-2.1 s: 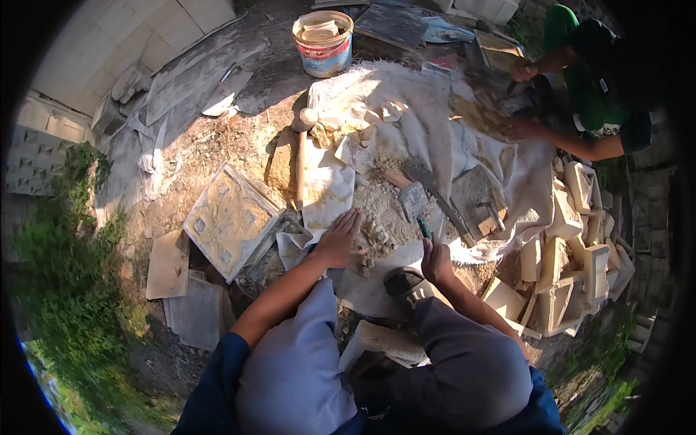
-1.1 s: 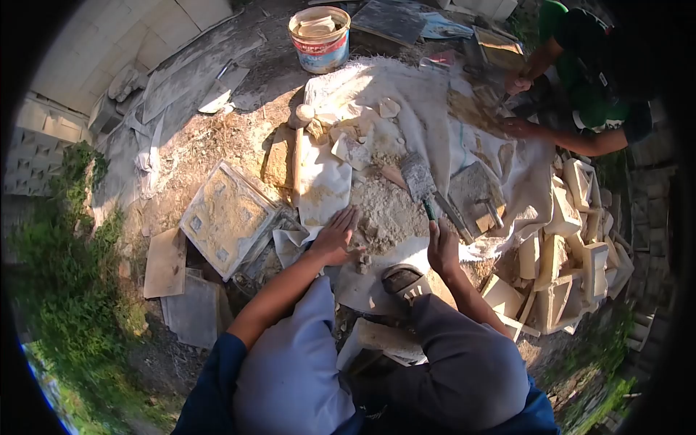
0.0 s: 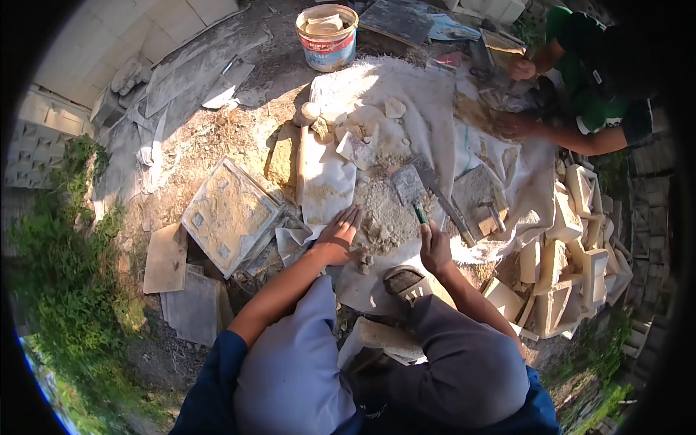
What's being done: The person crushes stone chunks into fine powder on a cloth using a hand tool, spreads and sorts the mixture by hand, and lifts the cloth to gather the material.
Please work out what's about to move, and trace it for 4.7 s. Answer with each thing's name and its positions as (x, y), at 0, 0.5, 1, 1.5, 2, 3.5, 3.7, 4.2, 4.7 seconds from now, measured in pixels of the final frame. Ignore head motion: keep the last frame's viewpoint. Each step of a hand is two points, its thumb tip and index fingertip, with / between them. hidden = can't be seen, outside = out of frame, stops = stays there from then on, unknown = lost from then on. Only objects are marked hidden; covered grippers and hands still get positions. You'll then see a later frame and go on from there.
green-handled metal scraper: (414, 198) (418, 225) (436, 214) (431, 215) (428, 158) (406, 199) (415, 161) (414, 161) (409, 171)
wooden-handled wide scraper: (370, 158) (370, 158) (386, 161) (373, 174) (354, 169) (340, 175) stops
left hand: (365, 249)/(356, 210) (367, 237)/(361, 203) (374, 173)/(386, 162) (364, 181)/(366, 170) (355, 195)/(345, 166) unknown
right hand: (422, 225)/(423, 232) (428, 242)/(435, 260) (441, 232)/(447, 255) (437, 234)/(443, 258) (434, 192)/(434, 207) (416, 210)/(424, 224) (427, 187)/(431, 206) (424, 187)/(432, 203) (423, 193)/(434, 212)

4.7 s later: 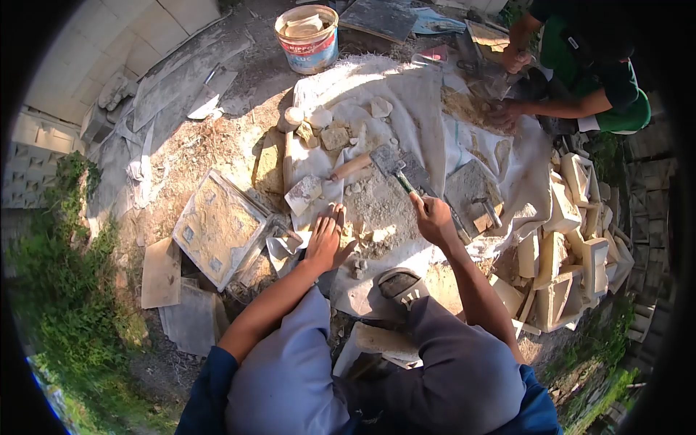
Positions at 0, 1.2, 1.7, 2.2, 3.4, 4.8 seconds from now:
green-handled metal scraper: (397, 172) (447, 203) (461, 212) (447, 212) (427, 220) (431, 226)
right hand: (413, 194)/(425, 213) (444, 230)/(440, 242) (449, 241)/(451, 246) (445, 233)/(443, 253) (432, 229)/(440, 246) (433, 236)/(438, 255)

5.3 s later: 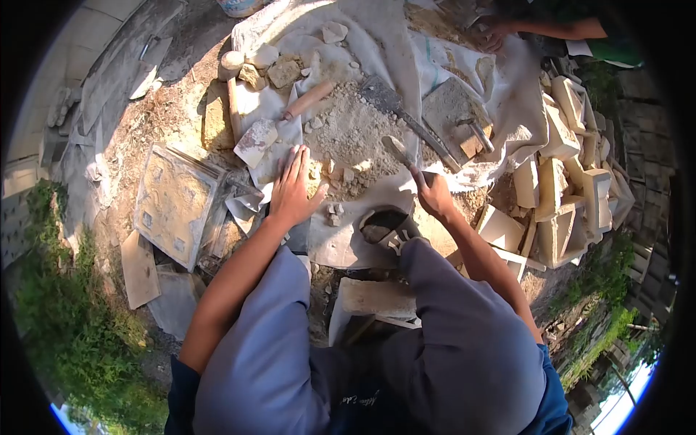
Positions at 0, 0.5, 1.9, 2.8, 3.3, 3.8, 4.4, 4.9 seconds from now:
green-handled metal scraper: (403, 158) (399, 159) (411, 145) (410, 143) (405, 153) (410, 145) (411, 145) (410, 122)
right hand: (410, 170)/(419, 190) (410, 168)/(421, 188) (415, 163)/(422, 177) (414, 158)/(421, 172) (410, 169)/(420, 182) (413, 163)/(419, 180) (415, 164)/(424, 176) (414, 139)/(422, 161)

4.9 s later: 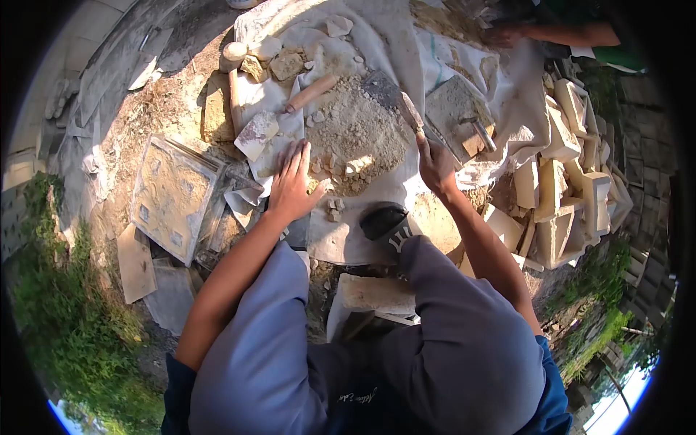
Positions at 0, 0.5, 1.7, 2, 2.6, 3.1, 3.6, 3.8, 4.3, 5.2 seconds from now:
green-handled metal scraper: (414, 119) (391, 134) (354, 141) (357, 143) (364, 150) (356, 147) (371, 134) (367, 138) (332, 134) (325, 130)
left hand: (323, 183)/(304, 142) (322, 183)/(306, 140) (320, 183)/(301, 145) (319, 182)/(301, 144) (318, 185)/(299, 144) (318, 183)/(299, 142) (334, 153)/(328, 156) (351, 138)/(347, 152) (330, 146)/(325, 157) (316, 154)/(311, 146)
right hand: (417, 136)/(425, 158) (403, 147)/(414, 163) (365, 156)/(379, 167) (369, 158)/(384, 175) (373, 165)/(381, 174) (375, 158)/(394, 169) (389, 170)/(386, 162) (382, 178)/(374, 166) (375, 179)/(360, 181) (388, 179)/(371, 184)

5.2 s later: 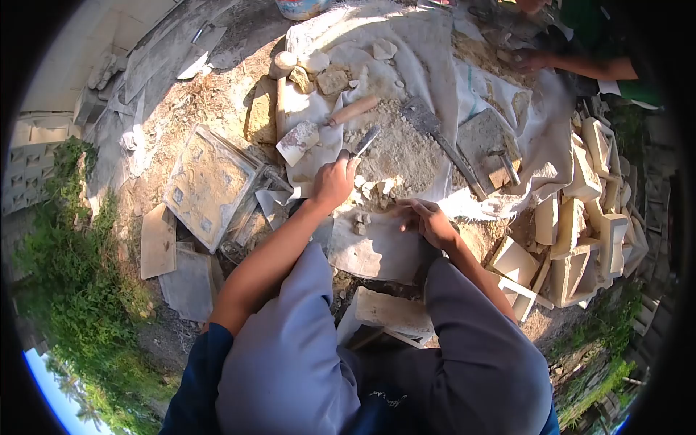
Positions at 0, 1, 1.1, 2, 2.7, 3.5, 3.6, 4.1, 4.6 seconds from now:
green-handled metal scraper: (362, 147) (380, 170) (380, 160) (387, 172) (397, 172) (452, 192) (447, 185) hidden hidden
left hand: (351, 167)/(347, 160) (367, 179)/(355, 175) (368, 180)/(356, 177) (366, 194)/(361, 192) (378, 181)/(373, 182) (377, 197)/(381, 187) (375, 200)/(379, 191) (373, 215)/(382, 202) (372, 223)/(379, 211)
right hand: (415, 201)/(399, 203) (415, 200)/(399, 203) (416, 201)/(400, 204) (416, 202)/(402, 205) (422, 189)/(407, 190) (457, 162)/(452, 167) (446, 169)/(442, 173) (423, 223)/(408, 196) (419, 219)/(401, 193)

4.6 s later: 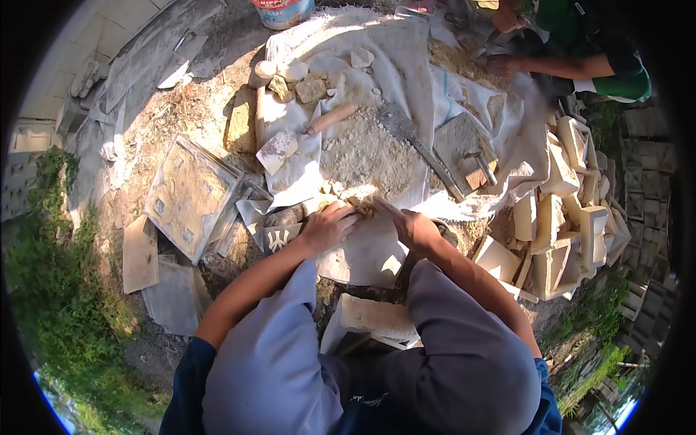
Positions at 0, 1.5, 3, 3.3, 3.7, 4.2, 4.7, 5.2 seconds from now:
right hand: (399, 223)/(380, 198) (392, 209)/(377, 179) (396, 200)/(381, 172) (400, 206)/(387, 181) (405, 212)/(392, 193) (413, 209)/(403, 186) (419, 203)/(411, 180) (415, 193)/(409, 167)

